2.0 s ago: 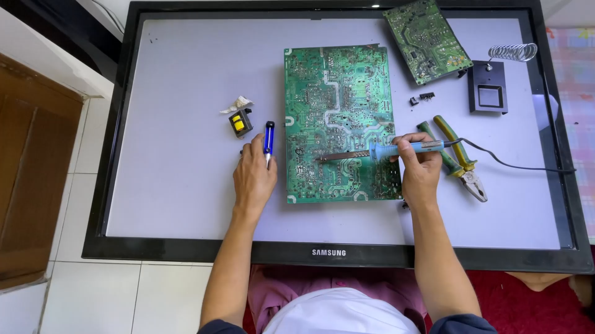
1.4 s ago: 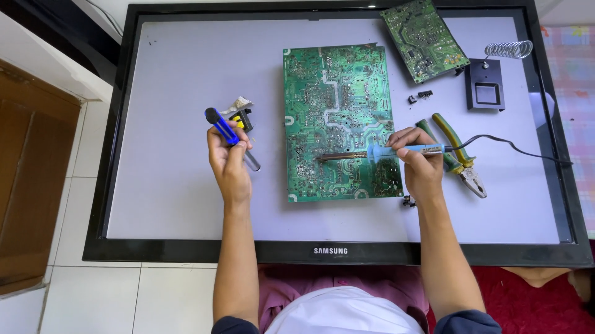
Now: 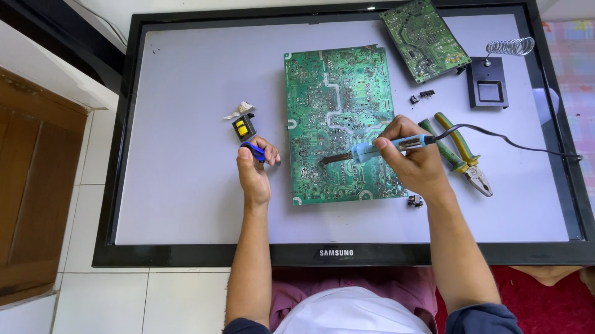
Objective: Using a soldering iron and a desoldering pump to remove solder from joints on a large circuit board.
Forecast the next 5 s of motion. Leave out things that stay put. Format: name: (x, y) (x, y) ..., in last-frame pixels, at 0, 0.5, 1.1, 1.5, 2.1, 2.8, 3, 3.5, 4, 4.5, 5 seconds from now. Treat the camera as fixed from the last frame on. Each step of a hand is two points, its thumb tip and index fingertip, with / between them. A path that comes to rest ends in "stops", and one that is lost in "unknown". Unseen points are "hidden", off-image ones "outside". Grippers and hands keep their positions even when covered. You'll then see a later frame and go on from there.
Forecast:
light blue soldering iron: (374, 149) (383, 145) (382, 147) (380, 147) (373, 141) (355, 138) (355, 137) (348, 140) (348, 142) (354, 143) (352, 144)
blue and grey desoldering pump: (258, 154) (259, 156) (260, 157) (259, 158) (260, 158) (245, 158) (244, 158) (260, 157) (279, 161) (270, 160) (281, 148)
left hand: (241, 147)/(269, 161) (239, 150)/(270, 161) (242, 153)/(272, 164) (240, 154)/(270, 164) (239, 156)/(270, 165) (207, 164)/(249, 162) (198, 168)/(248, 162) (224, 156)/(263, 162) (270, 158)/(288, 160) (256, 155)/(278, 159) (265, 142)/(283, 143)
right hand: (377, 137)/(382, 147) (402, 125)/(403, 136) (401, 127)/(401, 140) (396, 127)/(398, 141) (376, 122)/(383, 131) (356, 117)/(366, 128) (359, 112)/(369, 124) (348, 116)/(360, 129) (348, 119)/(359, 134) (354, 123)/(365, 138) (349, 124)/(362, 140)

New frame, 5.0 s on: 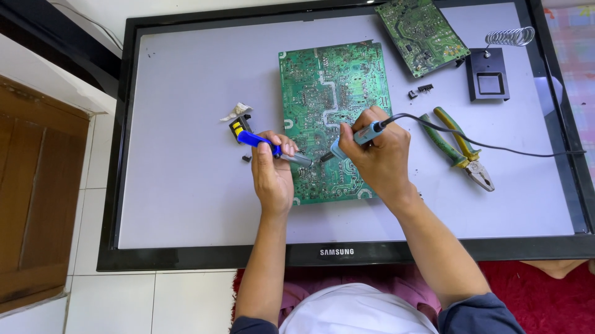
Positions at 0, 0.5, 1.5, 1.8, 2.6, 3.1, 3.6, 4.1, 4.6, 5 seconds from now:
light blue soldering iron: (348, 144) (370, 159) (380, 160) (386, 157) (387, 148) (385, 147) (379, 146) (355, 155) (346, 148) (353, 145)
blue and grey desoldering pump: (276, 150) (284, 147) (302, 144) (274, 155) (279, 155) (276, 160) (273, 162) (271, 162) (268, 154) (279, 148)
left hand: (260, 145)/(278, 145) (270, 142)/(287, 143) (313, 145)/(317, 144) (272, 158)/(281, 154) (272, 152)/(289, 161) (270, 159)/(288, 163) (261, 162)/(281, 163) (257, 161)/(277, 162) (254, 150)/(272, 153) (265, 142)/(282, 146)
right hand: (343, 123)/(357, 140) (374, 146)/(382, 158) (385, 145)/(392, 157) (400, 139)/(402, 151) (409, 127)/(408, 139) (401, 126)/(402, 138) (390, 125)/(393, 140) (348, 147)/(363, 154) (338, 141)/(354, 143) (346, 136)/(362, 141)

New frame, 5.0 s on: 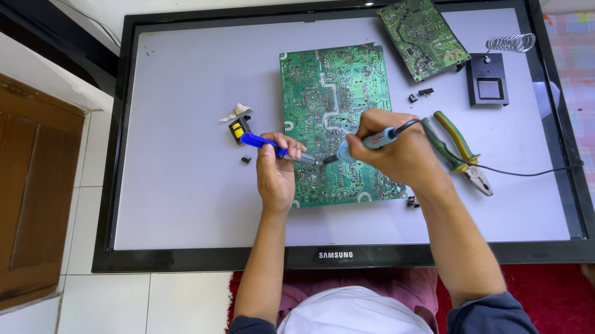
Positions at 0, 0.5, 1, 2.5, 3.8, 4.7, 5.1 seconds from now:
light blue soldering iron: (355, 148) (388, 144) (403, 146) (390, 148) (385, 148) (382, 147) (380, 146)
blue and grey desoldering pump: (280, 150) (291, 149) (300, 148) (282, 157) (274, 159) stops
left hand: (266, 144)/(283, 149) (279, 144)/(296, 147) (312, 156)/(311, 148) (279, 155)/(293, 160) (265, 157)/(285, 161) stops
right hand: (348, 139)/(364, 145) (393, 127)/(403, 137) (415, 125)/(421, 140) (408, 130)/(410, 143) (401, 127)/(403, 142) (395, 127)/(398, 143) (388, 123)/(396, 141)

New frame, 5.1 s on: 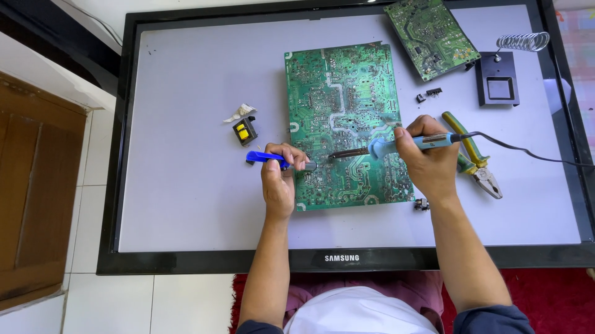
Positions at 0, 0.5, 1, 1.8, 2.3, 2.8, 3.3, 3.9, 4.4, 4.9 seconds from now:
light blue soldering iron: (389, 148) (376, 139) (358, 134) (370, 133) (386, 145) (398, 160) (403, 162) (399, 142) (393, 130) (381, 128)
blue and grey desoldering pump: (282, 161) (282, 162) (283, 163) (284, 144) (299, 139) (300, 141) (315, 141) (290, 156) (289, 159) (291, 148)
left hand: (270, 160)/(290, 164) (270, 160)/(290, 164) (272, 161)/(291, 164) (270, 138)/(290, 144) (287, 132)/(305, 137) (288, 134)/(307, 139) (333, 149)/(330, 141) (270, 169)/(302, 162) (272, 159)/(299, 170) (287, 145)/(302, 150)
right hand: (397, 125)/(405, 143) (375, 118)/(388, 135) (352, 113)/(370, 125) (370, 112)/(384, 131) (395, 125)/(399, 141) (401, 151)/(413, 163) (410, 150)/(421, 165) (419, 118)/(418, 137) (401, 108)/(404, 122) (378, 124)/(385, 124)

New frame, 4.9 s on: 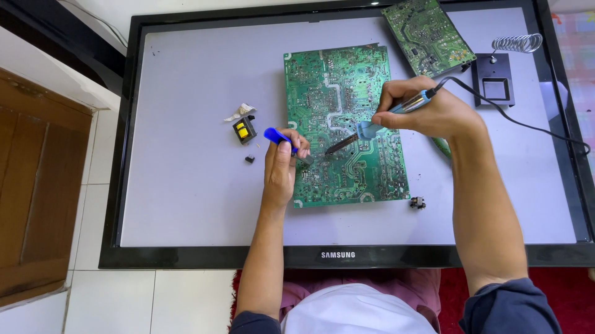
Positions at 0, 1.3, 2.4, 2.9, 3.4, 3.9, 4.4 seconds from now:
light blue soldering iron: (376, 126) (400, 138) (398, 131) (392, 133) (389, 135) (380, 140) (377, 144)
blue and grey desoldering pump: (288, 145) (298, 140) (286, 163) (287, 157) (285, 150) (287, 147) (292, 142)
left hand: (285, 142)/(299, 147) (288, 135)/(304, 137) (253, 182)/(298, 173) (277, 153)/(298, 166) (281, 148)/(296, 154) (279, 144)/(296, 148) (282, 137)/(298, 139)
right hand: (373, 122)/(380, 122) (415, 113)/(417, 133) (419, 120)/(429, 114) (412, 121)/(426, 116) (407, 124)/(422, 119) (387, 132)/(404, 124) (383, 145)/(397, 139)

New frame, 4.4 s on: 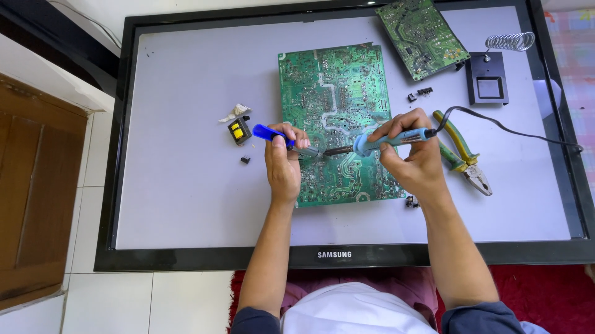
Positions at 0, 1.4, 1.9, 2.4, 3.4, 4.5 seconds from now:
light blue soldering iron: (373, 143) (400, 142) (392, 141) (390, 140) (364, 140) (394, 152)
blue and grey desoldering pump: (287, 142) (295, 139) (282, 157) (291, 143) (285, 145) (298, 139)
left hand: (277, 137)/(293, 139) (309, 138)/(311, 137) (250, 168)/(295, 169) (289, 141)/(304, 149) (278, 141)/(294, 145) (289, 137)/(305, 140)
right hand: (379, 144)/(392, 138) (424, 131)/(435, 132) (416, 129)/(425, 131) (408, 127)/(422, 127) (370, 132)/(385, 127) (414, 143)/(427, 143)

